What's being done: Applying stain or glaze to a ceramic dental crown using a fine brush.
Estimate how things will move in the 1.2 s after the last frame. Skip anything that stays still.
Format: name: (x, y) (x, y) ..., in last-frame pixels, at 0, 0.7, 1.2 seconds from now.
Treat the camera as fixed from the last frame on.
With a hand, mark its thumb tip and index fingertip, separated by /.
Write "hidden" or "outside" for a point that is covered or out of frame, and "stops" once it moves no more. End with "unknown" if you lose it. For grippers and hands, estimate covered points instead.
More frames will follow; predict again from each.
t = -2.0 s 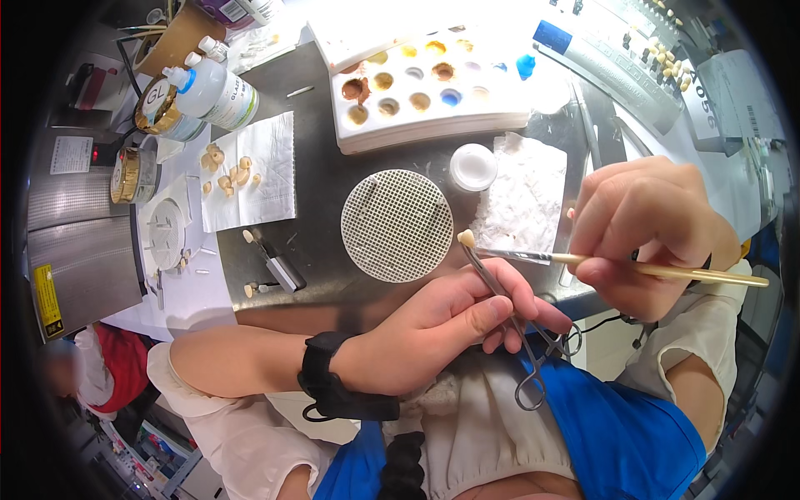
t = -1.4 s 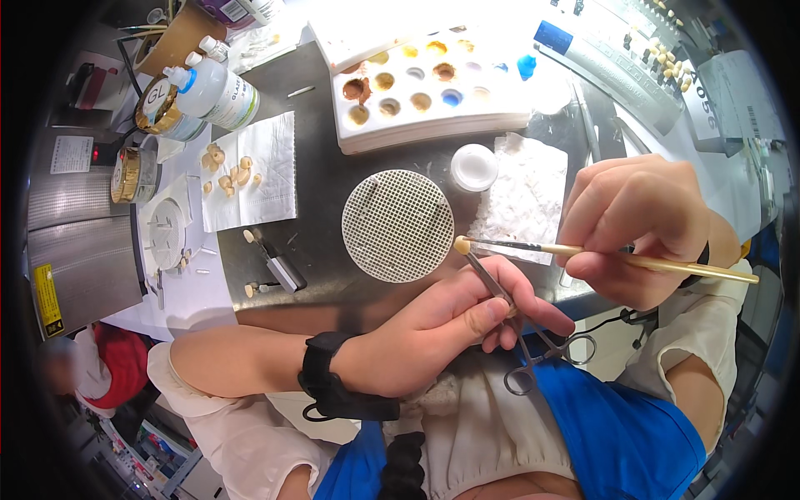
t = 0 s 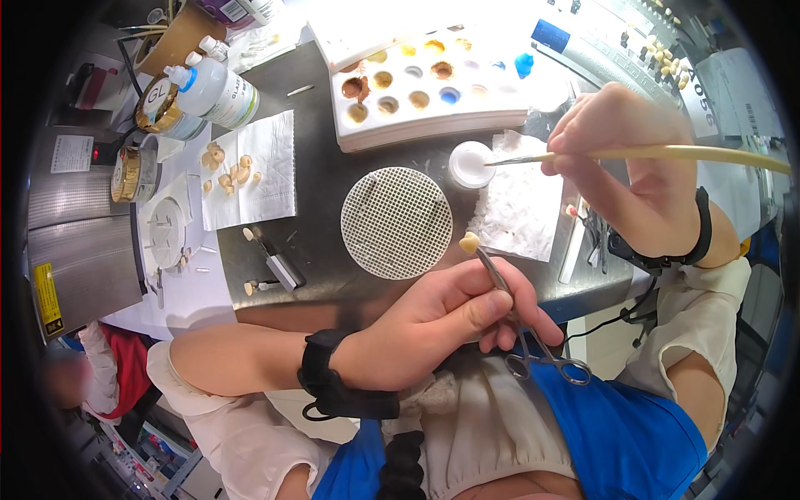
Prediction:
fine brush with wooden handle: (638, 152) (630, 155) (632, 250)
right hand: (569, 158)/(565, 156) (562, 160)/(562, 153) (565, 268)/(604, 238)

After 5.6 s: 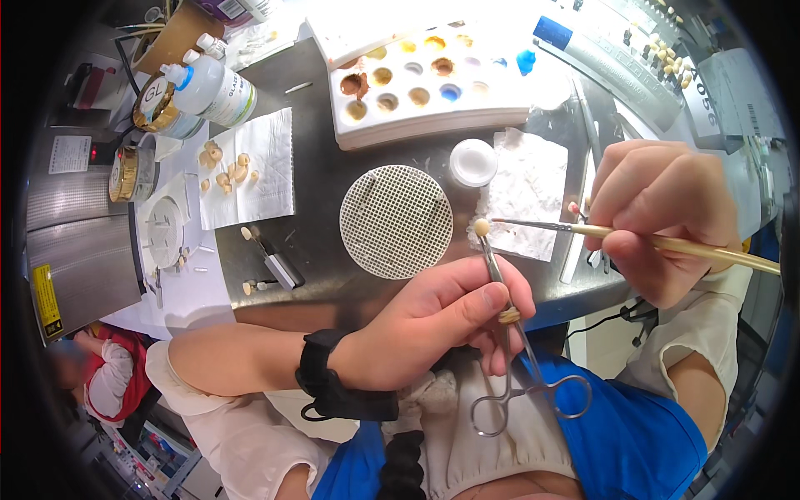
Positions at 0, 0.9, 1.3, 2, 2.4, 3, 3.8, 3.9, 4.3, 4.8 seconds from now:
fine brush with wooden handle: (650, 240) (636, 248) (642, 243) (637, 246) (642, 238) (646, 251) (645, 259) (640, 250) stops
right hand: (598, 254)/(632, 223) (574, 257)/(613, 237) (582, 253)/(619, 227) (573, 262)/(613, 233) (578, 251)/(615, 224) (585, 264)/(620, 234) (575, 265)/(616, 239) (574, 262)/(613, 237) stops

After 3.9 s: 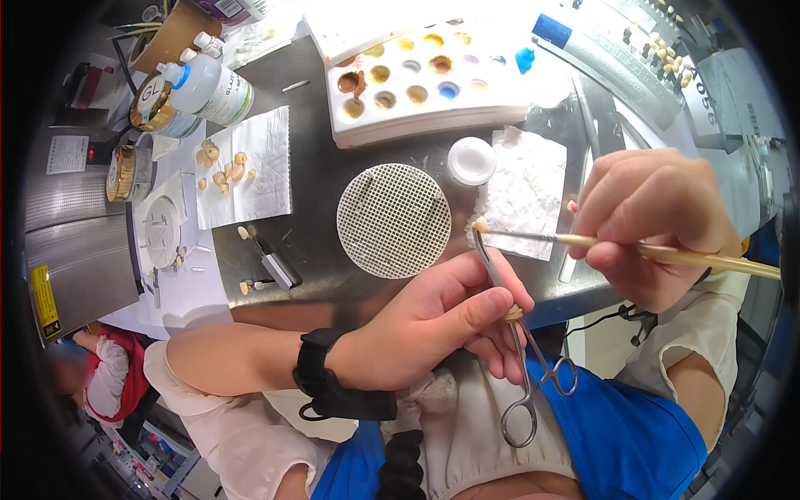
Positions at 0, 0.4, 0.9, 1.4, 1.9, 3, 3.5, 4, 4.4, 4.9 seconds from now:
right hand: (574, 261)/(614, 236) (575, 261)/(613, 236) (575, 257)/(613, 231) (587, 274)/(623, 238) (580, 286)/(618, 249) (579, 272)/(615, 237) (573, 269)/(614, 237) (574, 266)/(616, 234) (574, 263)/(615, 233) (578, 274)/(616, 243)

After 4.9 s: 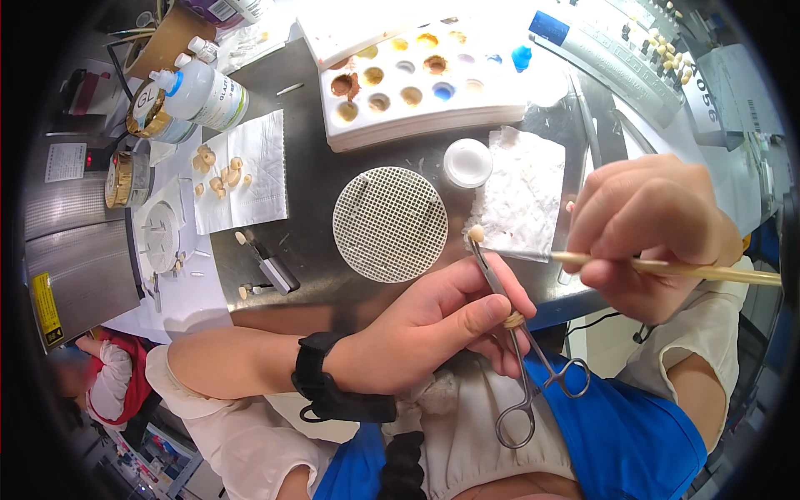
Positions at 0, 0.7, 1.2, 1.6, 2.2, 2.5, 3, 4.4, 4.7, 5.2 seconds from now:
fine brush with wooden handle: (640, 265) (642, 248) (641, 246) (638, 248) (647, 255) (644, 248) (637, 256) stops
right hand: (575, 278)/(613, 247) (580, 259)/(617, 239) (574, 251)/(615, 227) (576, 260)/(614, 239) (594, 279)/(624, 237) (577, 267)/(616, 231) (575, 274)/(615, 242) (579, 278)/(618, 247) (570, 276)/(612, 242) (573, 276)/(609, 244)

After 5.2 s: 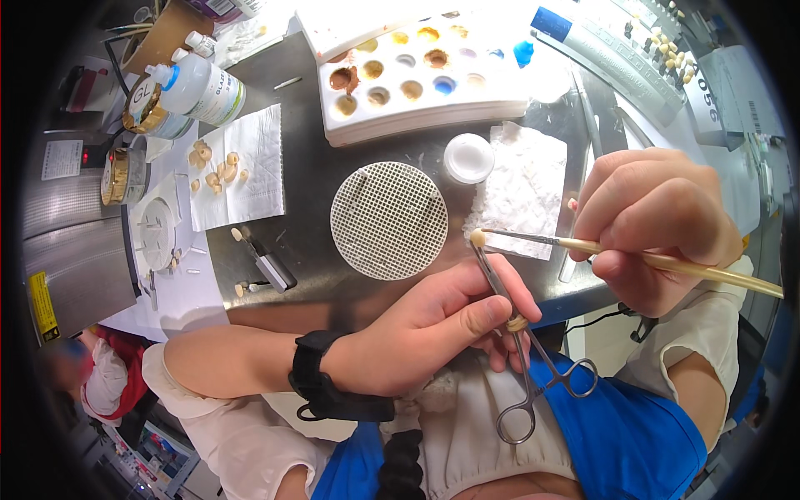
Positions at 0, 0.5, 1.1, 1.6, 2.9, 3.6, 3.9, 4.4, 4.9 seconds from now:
fine brush with wooden handle: (645, 259) (645, 256) (650, 259) (657, 283) (637, 347) (641, 356) (640, 364) stops
steel locking forceps: (516, 324) (517, 326) (516, 325) (515, 325) (518, 360) stops
ceramic dental crown: (478, 237) (477, 239) (481, 236) (480, 235) (531, 367) stops
left hand: (507, 301)/(524, 317) (508, 301)/(525, 318) (507, 302)/(522, 316) (504, 302)/(523, 316) (485, 361)/(511, 362) unknown
right hand: (578, 276)/(615, 243) (578, 277)/(615, 237) (590, 280)/(620, 243) (594, 320)/(629, 264) (644, 379)/(664, 326) (636, 386)/(663, 341) (638, 398)/(665, 346) stops

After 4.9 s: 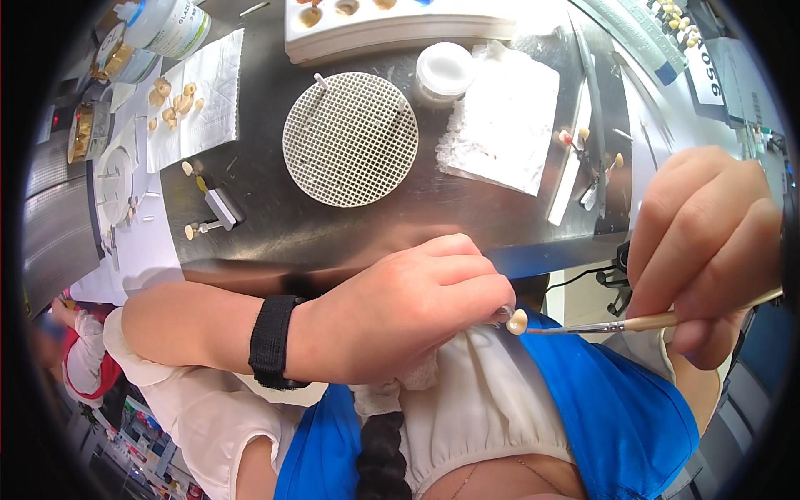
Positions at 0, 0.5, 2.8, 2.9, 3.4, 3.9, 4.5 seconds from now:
fine brush with wooden handle: (658, 321) (660, 284) (665, 223) (668, 248) (658, 267) (656, 285) (570, 69)
ceramic dental crown: (517, 320) (516, 320) (504, 307) (504, 312) (506, 318) (507, 324) (501, 326)
right hand: (654, 360)/(683, 300) (670, 330)/(680, 260) (692, 182)/(647, 31) (692, 285)/(677, 43) (668, 309)/(676, 222) (649, 326)/(675, 258) (560, 50)/(578, 62)

